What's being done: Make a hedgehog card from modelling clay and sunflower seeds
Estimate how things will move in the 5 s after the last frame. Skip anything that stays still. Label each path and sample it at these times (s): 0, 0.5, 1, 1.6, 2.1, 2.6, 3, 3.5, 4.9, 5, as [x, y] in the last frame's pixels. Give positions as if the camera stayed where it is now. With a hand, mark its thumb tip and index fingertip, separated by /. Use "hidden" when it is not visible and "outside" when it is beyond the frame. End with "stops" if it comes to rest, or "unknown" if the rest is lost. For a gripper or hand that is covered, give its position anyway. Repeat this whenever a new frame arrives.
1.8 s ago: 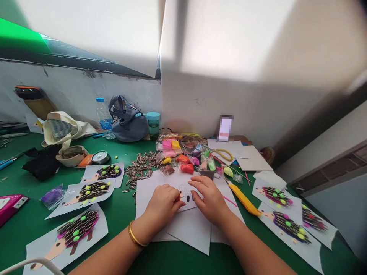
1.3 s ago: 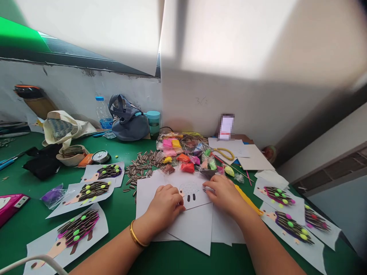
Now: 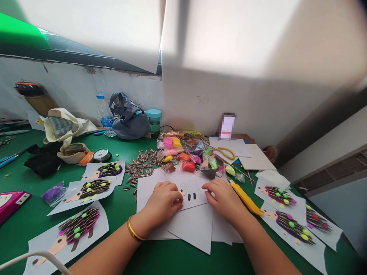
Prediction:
left hand: [181, 204]/[183, 203] [178, 205]/[181, 179] stops
right hand: [208, 192]/[202, 190] [194, 210]/[183, 205] [192, 209]/[182, 206] [194, 207]/[181, 202] [192, 210]/[181, 209] [192, 210]/[180, 205] [193, 210]/[180, 210] [195, 205]/[183, 204] [193, 207]/[180, 200] [193, 207]/[180, 197]

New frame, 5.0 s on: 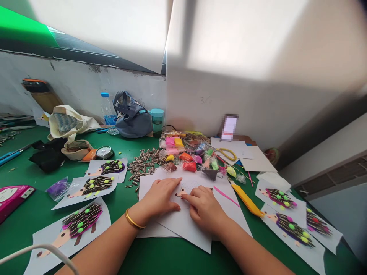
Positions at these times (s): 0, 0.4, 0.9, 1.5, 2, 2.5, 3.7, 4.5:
right hand: [194, 206]/[181, 196] [194, 207]/[183, 206] [194, 207]/[182, 205] [196, 203]/[183, 198] [194, 206]/[182, 204] [192, 206]/[179, 202] [194, 202]/[181, 197] [195, 203]/[184, 202]

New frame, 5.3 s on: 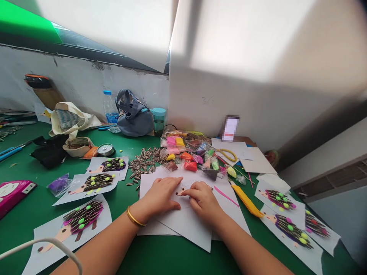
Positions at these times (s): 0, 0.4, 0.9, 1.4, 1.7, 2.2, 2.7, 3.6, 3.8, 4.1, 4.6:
right hand: [193, 197]/[180, 194] [192, 196]/[179, 193] [192, 196]/[180, 192] [191, 199]/[180, 195] [191, 200]/[180, 196] [192, 199]/[180, 194] [192, 200]/[181, 195] [192, 202]/[181, 197] [193, 202]/[181, 197] [206, 189]/[196, 184] [210, 188]/[200, 184]

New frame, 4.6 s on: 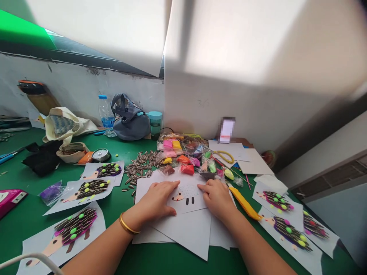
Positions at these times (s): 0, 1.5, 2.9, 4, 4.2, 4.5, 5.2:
bag of black clay: [208, 176] [191, 186] [191, 196] [208, 180] [209, 179] [209, 180] [214, 181]
left hand: [174, 211]/[180, 183] [176, 189]/[182, 182] [185, 200]/[192, 194] [179, 211]/[183, 183] stops
right hand: [207, 192]/[198, 187] [194, 190]/[190, 182] [186, 204]/[186, 183] [206, 180]/[205, 169] [206, 180]/[205, 171] [207, 180]/[206, 171] [241, 168]/[236, 167]

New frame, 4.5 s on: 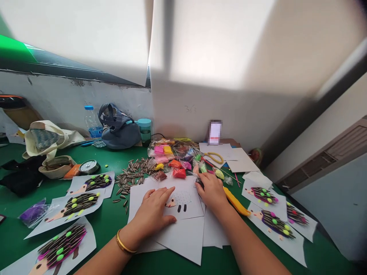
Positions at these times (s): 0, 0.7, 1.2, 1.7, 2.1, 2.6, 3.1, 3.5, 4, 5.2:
pale yellow clay in clear wrapper: [219, 174] [219, 174] [219, 174] [216, 170] [183, 196] [181, 202] [184, 197] [185, 197] [182, 198] [180, 198]
left hand: [172, 218]/[175, 189] [173, 218]/[175, 189] [172, 218]/[174, 189] [173, 218]/[175, 189] [174, 198]/[175, 195] [175, 197]/[175, 202] [181, 189]/[177, 193] [186, 195]/[178, 196] [177, 191]/[174, 195] [177, 189]/[176, 195]
right hand: [198, 183]/[197, 175] [228, 168]/[224, 168] [227, 175]/[221, 168] [216, 170]/[216, 164] [186, 201]/[180, 190] [179, 206]/[175, 198] [182, 204]/[181, 192] [182, 201]/[179, 193] [180, 205]/[180, 194] [183, 202]/[184, 211]

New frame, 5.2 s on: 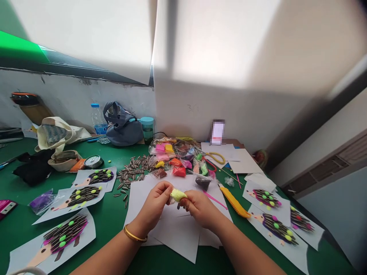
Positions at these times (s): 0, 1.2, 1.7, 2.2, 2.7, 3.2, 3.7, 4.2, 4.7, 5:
pale yellow clay in clear wrapper: [178, 196] [179, 192] [178, 190] [176, 194] [177, 190] [178, 192] [177, 195] [175, 187] [173, 193] [171, 190]
left hand: [174, 186]/[173, 192] [177, 191]/[178, 186] [175, 192]/[175, 187] [179, 199]/[177, 189] [172, 192]/[174, 185] [177, 195]/[176, 194] [179, 199]/[179, 192] [172, 188]/[173, 179] [177, 193]/[177, 186] [166, 184]/[172, 184]
right hand: [180, 199]/[181, 208] [184, 194]/[186, 203] [185, 194]/[180, 192] [185, 194]/[179, 197] [183, 192]/[177, 186] [186, 189]/[184, 196] [184, 192]/[183, 202] [192, 183]/[188, 191] [186, 189]/[185, 196] [186, 189]/[186, 196]

